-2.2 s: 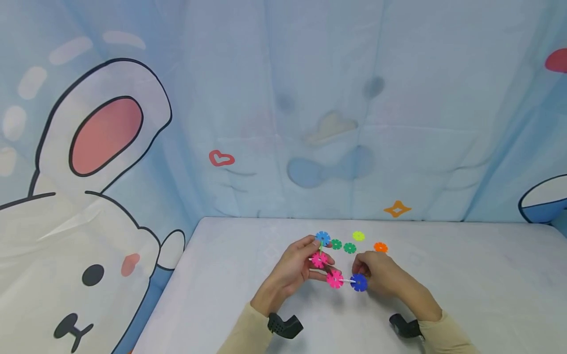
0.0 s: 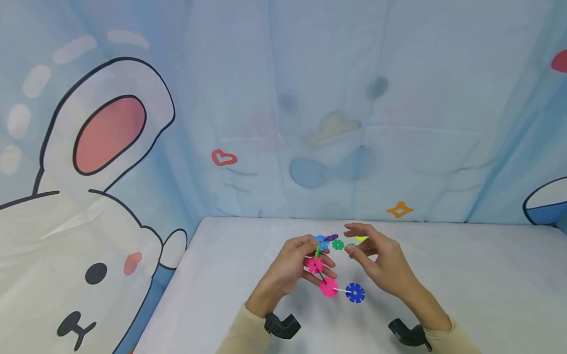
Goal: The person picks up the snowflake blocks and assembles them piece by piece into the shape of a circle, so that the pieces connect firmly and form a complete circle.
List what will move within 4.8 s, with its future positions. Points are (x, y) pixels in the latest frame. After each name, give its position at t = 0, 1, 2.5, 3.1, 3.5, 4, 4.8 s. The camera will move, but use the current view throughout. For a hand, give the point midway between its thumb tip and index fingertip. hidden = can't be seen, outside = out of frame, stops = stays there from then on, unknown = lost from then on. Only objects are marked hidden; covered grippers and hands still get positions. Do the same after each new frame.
multicolored snowflake block chain: (321, 274) (304, 266) (312, 275) (318, 278) (325, 282) (328, 282) (331, 286)
purple snowflake block: (331, 238) (316, 231) (326, 240) (332, 244) (341, 251) (346, 252) (336, 259)
orange snowflake block: hidden hidden (349, 279) (362, 242) (357, 245) (358, 248) (348, 251)
dark blue snowflake block: (320, 239) (319, 243) hidden (356, 267) stops
left hand: (338, 245) (322, 237) (332, 246) (339, 250) (349, 254) (351, 257) (353, 252)
right hand: (358, 238) (328, 252) (359, 278) (373, 238) (369, 240) (370, 243) (361, 242)

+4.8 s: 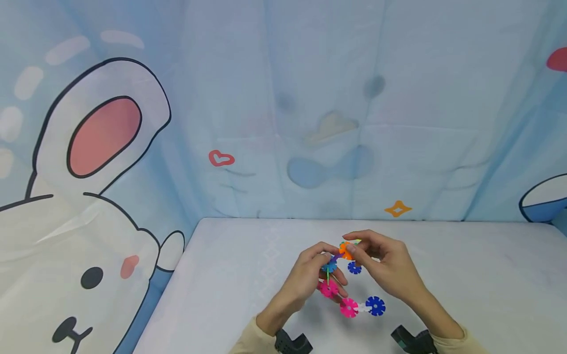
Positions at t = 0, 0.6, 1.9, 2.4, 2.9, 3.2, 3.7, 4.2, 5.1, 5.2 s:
multicolored snowflake block chain: (330, 286) (323, 282) (311, 279) (311, 281) (315, 285) (317, 287) (318, 293) (320, 293) (312, 288) (313, 288)
purple snowflake block: (335, 260) (325, 249) (322, 249) (322, 252) hidden hidden hidden hidden hidden hidden
orange snowflake block: (346, 251) (333, 241) (331, 244) (331, 247) (333, 246) (334, 248) (335, 256) (334, 253) stops
dark blue snowflake block: (354, 267) (354, 267) (358, 275) (357, 268) (349, 248) (348, 251) (348, 260) (346, 256) stops
green snowflake block: (345, 246) (345, 246) (345, 246) (345, 246) (345, 246) (345, 246) (345, 246) (345, 246) (351, 249) (355, 254)
left hand: (352, 252) (341, 245) (338, 246) (338, 248) (340, 248) (344, 250) (346, 254) (344, 252) stops
right hand: (360, 242) (355, 266) (367, 275) (366, 268) (364, 249) (363, 254) (361, 259) (357, 258) (365, 266) (369, 266)

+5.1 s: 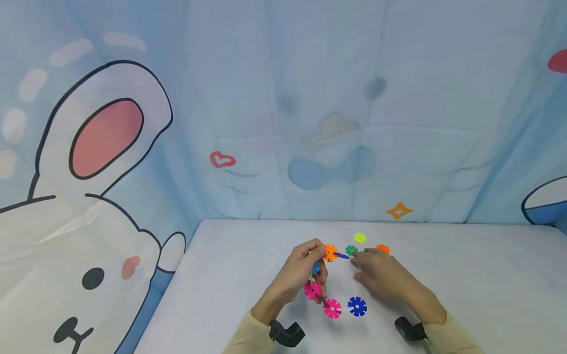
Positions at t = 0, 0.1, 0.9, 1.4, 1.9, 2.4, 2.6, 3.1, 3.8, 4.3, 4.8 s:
multicolored snowflake block chain: (313, 290) (313, 290) (316, 292) (316, 292) (314, 287) (315, 287) (317, 288) (319, 288) (323, 291) (322, 298) (312, 298)
dark blue snowflake block: (342, 256) (343, 257) (346, 259) (345, 257) (337, 247) (338, 246) (340, 247) (342, 248) (343, 250) (337, 254) (330, 255)
green snowflake block: (352, 251) (356, 256) (367, 269) (362, 252) (353, 247) (352, 248) (354, 246) (356, 247) (354, 249) (347, 253) (339, 254)
right hand: (366, 267) (369, 268) (374, 272) (375, 253) (369, 242) (369, 242) (371, 242) (372, 243) (372, 248) (364, 249) (382, 250)

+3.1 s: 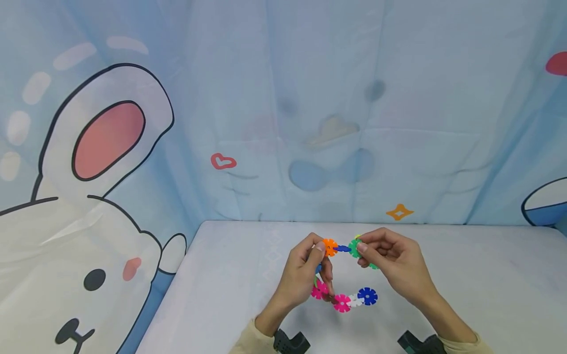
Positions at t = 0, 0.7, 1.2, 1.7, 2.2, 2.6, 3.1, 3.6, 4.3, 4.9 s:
multicolored snowflake block chain: (320, 289) (324, 292) (322, 299) (313, 299) (316, 303) (320, 311) (323, 307) stops
orange snowflake block: (330, 247) (331, 250) (327, 256) (320, 257) (318, 261) (317, 267) stops
dark blue snowflake block: (343, 249) (343, 251) (338, 255) (330, 257) (328, 255) (325, 261) (325, 257) (324, 254) (325, 257) (319, 257)
green snowflake block: (356, 248) (355, 250) (348, 254) (340, 256) (336, 251) (334, 256) (333, 252) (331, 249) (332, 252) (327, 251)
green snowflake block: (373, 266) (373, 266) (373, 266) (373, 266) (374, 267) (375, 268) (353, 253) (343, 253) (340, 255) (338, 254)
right hand: (372, 244) (373, 249) (365, 250) (382, 251) (385, 266) (387, 267) (370, 251) (363, 253) (359, 258) (363, 248)

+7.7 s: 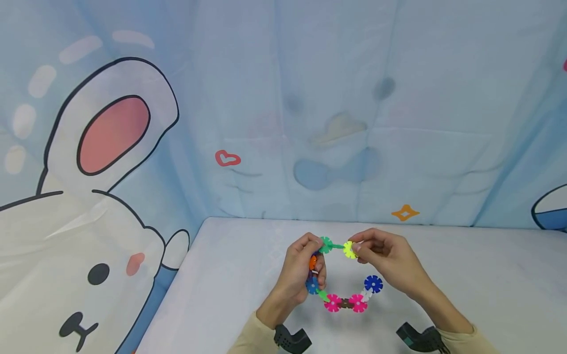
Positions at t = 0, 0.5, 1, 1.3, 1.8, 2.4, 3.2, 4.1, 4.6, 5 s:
multicolored snowflake block chain: (333, 303) (339, 309) (335, 323) (338, 323) (333, 320) (337, 319) (348, 308) (355, 315) (360, 318) (358, 313)
purple snowflake block: hidden hidden (318, 291) (318, 298) (316, 296) (318, 299) (319, 292) (324, 299) stops
orange snowflake block: (313, 263) (320, 268) (318, 277) (317, 287) (316, 286) (315, 288) (312, 282) (318, 288) stops
dark blue snowflake block: hidden hidden (323, 265) (320, 277) (320, 275) (317, 277) (312, 271) hidden hidden hidden
green snowflake block: (325, 245) (331, 250) (332, 258) (326, 267) (324, 265) (321, 266) (315, 259) (320, 266) stops
green snowflake block: (338, 247) (342, 251) (342, 255) (336, 263) (333, 260) (329, 260) (321, 250) (327, 257) stops
neon yellow snowflake block: (350, 250) (353, 253) (352, 255) (347, 261) (343, 258) (338, 255) (329, 243) (335, 249) stops
orange snowflake block: (388, 251) (388, 251) (388, 251) (388, 251) (388, 251) (389, 260) (354, 243) (348, 250) (350, 254) (346, 251)
left hand: (337, 243) (343, 249) (345, 258) (345, 260) (349, 255) (344, 254) (339, 240) (346, 245) stops
right hand: (366, 242) (366, 245) (365, 246) (360, 254) (390, 245) (398, 257) (369, 242) (365, 250) (366, 253) (362, 250)

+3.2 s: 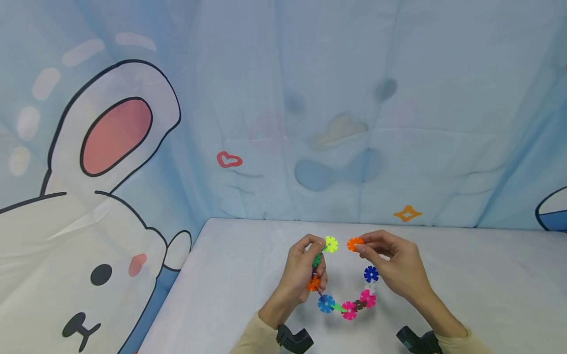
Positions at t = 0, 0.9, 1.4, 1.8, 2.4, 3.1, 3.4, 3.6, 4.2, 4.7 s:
multicolored snowflake block chain: (349, 310) (356, 317) (361, 320) (359, 315) (355, 296) (357, 293) (360, 295) (361, 294) (365, 296) (375, 298)
purple snowflake block: (320, 293) (325, 300) (330, 303) (328, 301) (320, 287) (321, 291) (323, 295) (323, 296) (328, 300) (337, 303)
orange snowflake block: (314, 283) (319, 289) (323, 293) (321, 290) (311, 279) (313, 281) (315, 285) (316, 286) (319, 289) (327, 292)
green snowflake block: (316, 261) (322, 267) (326, 270) (324, 266) (310, 257) (313, 259) (316, 263) (317, 265) (306, 266) (324, 270)
neon yellow snowflake block: (330, 244) (337, 250) (340, 252) (337, 251) (320, 237) (326, 239) (331, 244) (332, 247) stops
orange snowflake block: (355, 244) (349, 251) (352, 255) (348, 253) (332, 237) (339, 240) (346, 247) (347, 249) (349, 256) (349, 250)
left hand: (341, 241) (347, 247) (350, 249) (347, 247) (331, 237) (335, 238) (340, 243) (340, 245) stops
right hand: (370, 244) (367, 251) (368, 255) (364, 251) (381, 244) (377, 246) (380, 249) (383, 251) (385, 257) (381, 249)

